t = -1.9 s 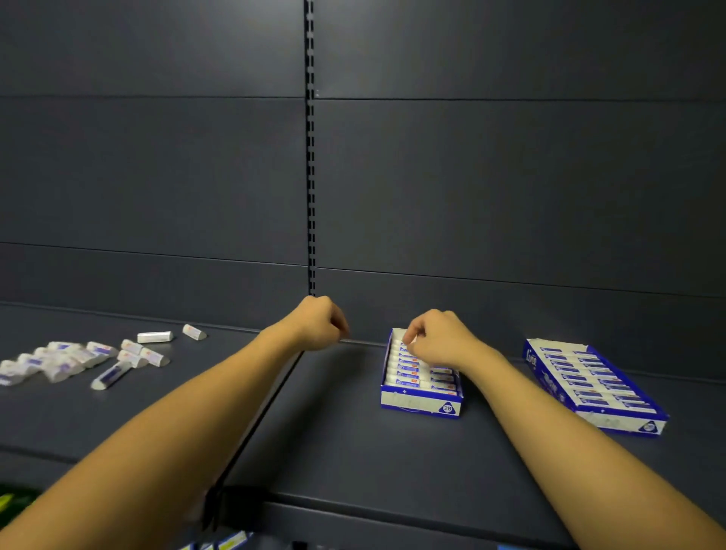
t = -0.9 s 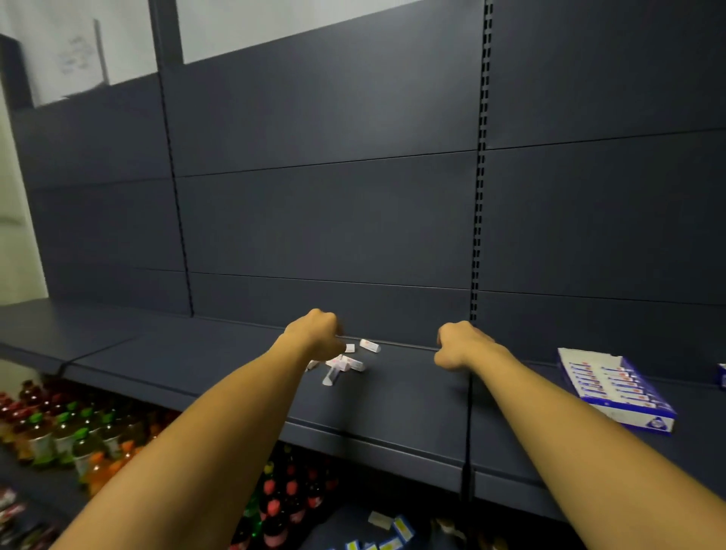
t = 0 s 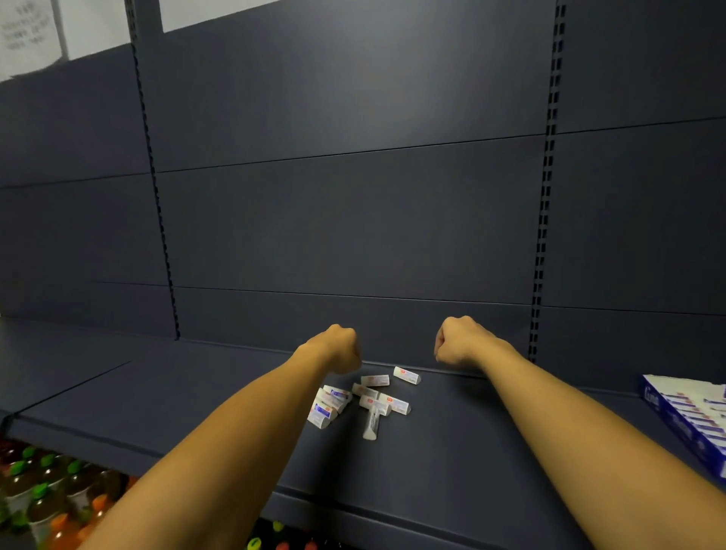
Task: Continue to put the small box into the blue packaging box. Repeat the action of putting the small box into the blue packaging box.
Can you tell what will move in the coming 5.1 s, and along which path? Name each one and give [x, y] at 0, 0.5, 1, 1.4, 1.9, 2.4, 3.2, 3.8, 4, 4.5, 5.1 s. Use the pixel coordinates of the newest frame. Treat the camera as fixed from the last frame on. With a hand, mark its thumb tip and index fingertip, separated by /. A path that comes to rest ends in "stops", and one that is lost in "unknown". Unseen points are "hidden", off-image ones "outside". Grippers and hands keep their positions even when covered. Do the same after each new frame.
small white box with blue label: [375, 380] [375, 380] [376, 381] [374, 378] [371, 352] [413, 346] [528, 377] [645, 412] [672, 416] [672, 374] [681, 370]
small white box with blue label: [406, 375] [406, 375] [403, 375] [400, 377] [409, 355] [457, 358] [619, 410] outside outside outside outside
left hand: [352, 362]/[351, 362] [369, 376]/[372, 373] [368, 380]/[369, 377] [363, 380]/[368, 373] [367, 354]/[369, 349] [407, 346]/[416, 333] [521, 377]/[526, 367] [626, 405]/[627, 397] [646, 406]/[650, 398] [655, 375]/[652, 361] [654, 371]/[666, 369]
right hand: [451, 353]/[438, 356] [434, 362]/[426, 366] [405, 376]/[410, 372] [408, 378]/[407, 374] [412, 362]/[410, 354] [461, 365]/[458, 355] [624, 417]/[623, 406] outside outside outside outside

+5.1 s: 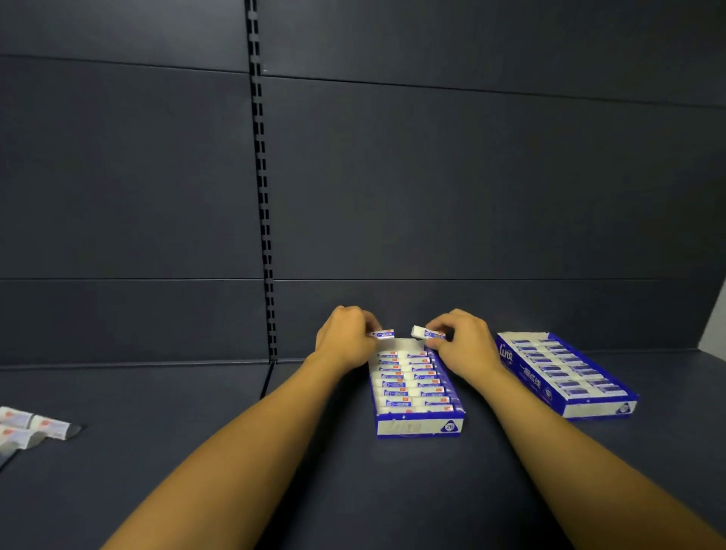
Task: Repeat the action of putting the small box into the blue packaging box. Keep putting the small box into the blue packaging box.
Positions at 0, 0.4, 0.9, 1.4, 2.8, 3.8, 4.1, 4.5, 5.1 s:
small white box with blue label: [382, 333] [390, 345] [392, 352] [391, 352] [389, 352] hidden hidden hidden hidden
small white box with blue label: [428, 333] [415, 333] [417, 332] [417, 350] [417, 355] hidden hidden hidden hidden
left hand: [368, 336]/[379, 333] [377, 344]/[384, 337] [378, 347]/[384, 340] [377, 348]/[381, 343] [298, 335]/[299, 332] outside outside outside outside/[32, 386]
right hand: [426, 338]/[427, 328] [414, 338]/[416, 329] [414, 336]/[416, 326] [410, 353]/[411, 341] [381, 332]/[376, 316] [219, 392]/[210, 395] [122, 416]/[120, 414] [60, 406]/[64, 395] [78, 406]/[95, 394]

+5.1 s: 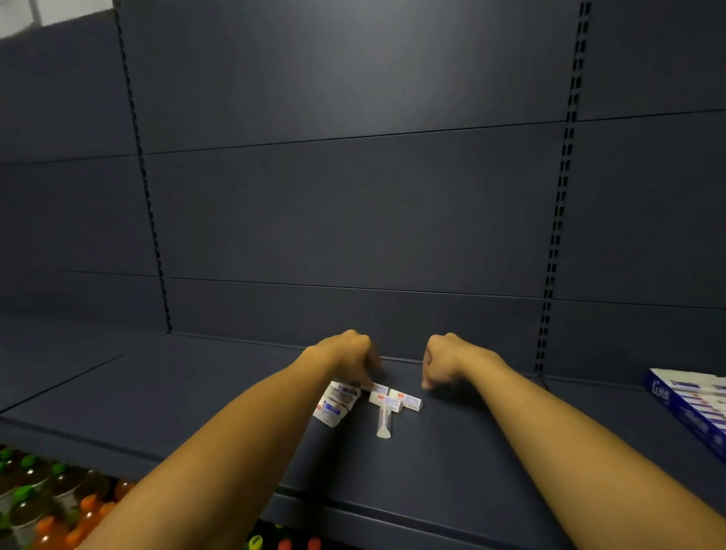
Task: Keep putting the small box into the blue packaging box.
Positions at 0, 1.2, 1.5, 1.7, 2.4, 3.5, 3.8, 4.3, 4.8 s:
small white box with blue label: [377, 388] [364, 355] [363, 348] [368, 343] [420, 349] [624, 396] [669, 399] [672, 370] [678, 356]
small white box with blue label: [405, 399] [407, 399] [405, 382] [412, 361] [474, 366] outside outside outside outside
left hand: [368, 384]/[375, 368] [359, 354]/[364, 347] [357, 348]/[362, 340] [362, 345]/[368, 336] [416, 354]/[420, 344] [605, 395]/[612, 390] [651, 396]/[655, 391] [667, 374]/[657, 362] [667, 354]/[667, 351]
right hand: [426, 388]/[430, 381] [416, 407]/[417, 400] [417, 391]/[418, 381] [421, 374]/[418, 358] [483, 378]/[480, 368] outside outside outside outside

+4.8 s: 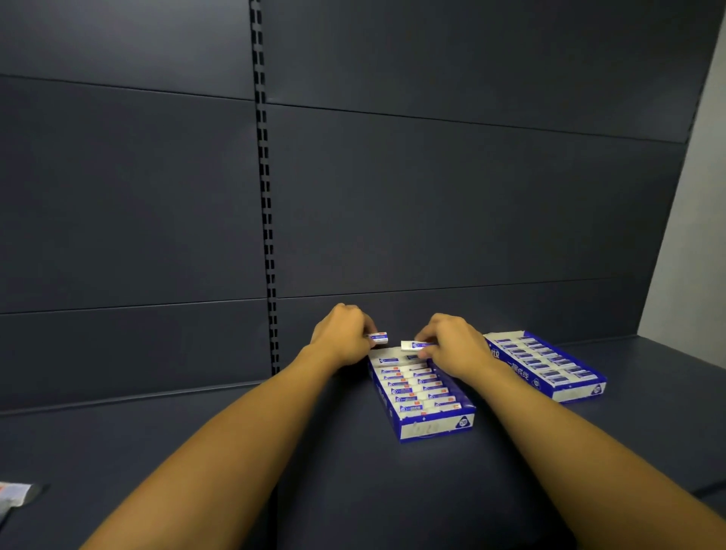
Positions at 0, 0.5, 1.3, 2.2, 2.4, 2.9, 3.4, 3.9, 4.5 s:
small white box with blue label: [377, 338] [383, 345] [395, 361] [399, 361] [398, 360] [397, 359] [398, 360] [396, 360] hidden
small white box with blue label: [415, 345] [412, 344] [420, 352] [420, 358] [419, 361] [415, 359] [417, 358] [420, 357] hidden
left hand: [371, 338]/[373, 334] [374, 347]/[380, 342] [389, 364]/[386, 347] [384, 356]/[387, 352] [384, 357]/[387, 353] [383, 358]/[384, 355] [385, 357]/[387, 352] [338, 348]/[340, 343] [230, 391]/[226, 400]
right hand: [415, 351]/[414, 338] [412, 350]/[409, 338] [416, 355]/[414, 341] [416, 362]/[413, 344] [416, 365]/[413, 348] [412, 366]/[413, 353] [413, 366]/[412, 350] [417, 333]/[411, 323] [373, 360]/[362, 356]

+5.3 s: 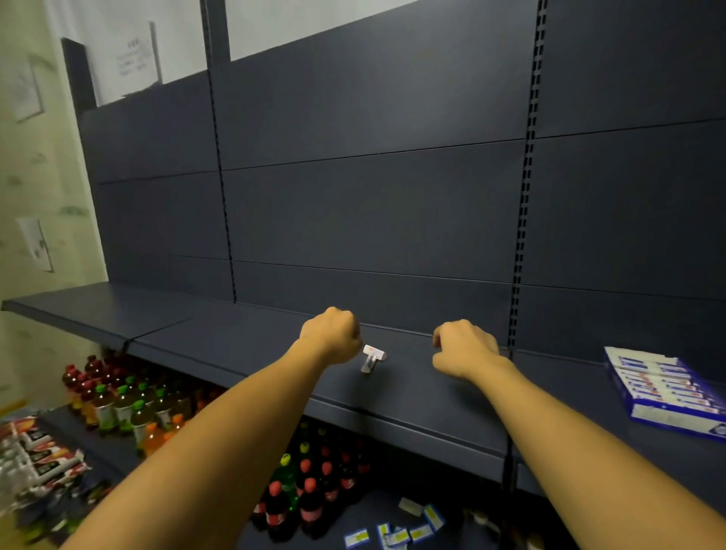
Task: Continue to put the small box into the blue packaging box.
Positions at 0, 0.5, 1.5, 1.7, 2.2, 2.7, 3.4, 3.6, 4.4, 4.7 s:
small white box with blue label: [349, 343] [349, 343] [349, 343] [351, 342] [353, 340] [351, 339] [358, 319] [365, 319] [416, 340] [457, 352]
small white box with blue label: [374, 353] [374, 353] [374, 353] [374, 353] [374, 353] [368, 352] [391, 334] [399, 335] [465, 354] [522, 378]
left hand: [352, 337]/[351, 343] [314, 333]/[329, 326] [343, 335]/[350, 337] [346, 336]/[354, 339] [344, 340]/[354, 338] [344, 336]/[352, 335] [353, 319]/[360, 315] [360, 320]/[367, 316] [408, 340]/[416, 338] [445, 348]/[457, 348]
right hand: [449, 356]/[441, 350] [378, 349]/[374, 340] [386, 340]/[385, 339] [385, 340]/[386, 340] [379, 349]/[378, 347] [368, 355]/[368, 353] [393, 338]/[393, 331] [399, 341]/[401, 331] [466, 351]/[472, 347] [530, 376]/[533, 371]

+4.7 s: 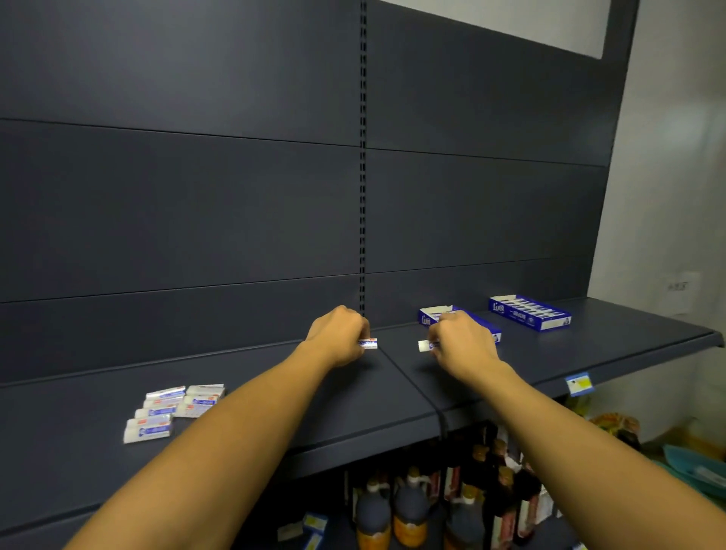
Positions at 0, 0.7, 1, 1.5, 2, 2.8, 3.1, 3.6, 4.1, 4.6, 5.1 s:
small white box with blue label: [368, 344] [439, 325] [450, 314] [438, 302] [447, 306] [444, 319] stops
small white box with blue label: [428, 346] [487, 333] [486, 313] [468, 301] [463, 302] [463, 310] [459, 317] stops
left hand: [355, 344]/[364, 340] [435, 324]/[433, 318] [445, 315]/[443, 308] [436, 304]/[432, 300] [443, 309]/[441, 302] [440, 317]/[437, 311] [438, 317]/[437, 313] [439, 315]/[439, 313] [440, 315]/[438, 312] [439, 315]/[437, 312] [437, 309]/[435, 304]
right hand: [436, 342]/[432, 338] [486, 337]/[483, 325] [486, 316]/[484, 304] [467, 303]/[465, 296] [460, 303]/[457, 296] [459, 311]/[454, 301] [460, 312]/[453, 305] [458, 312]/[454, 312] [458, 318]/[454, 314] [459, 318]/[455, 316] [466, 300]/[461, 297]

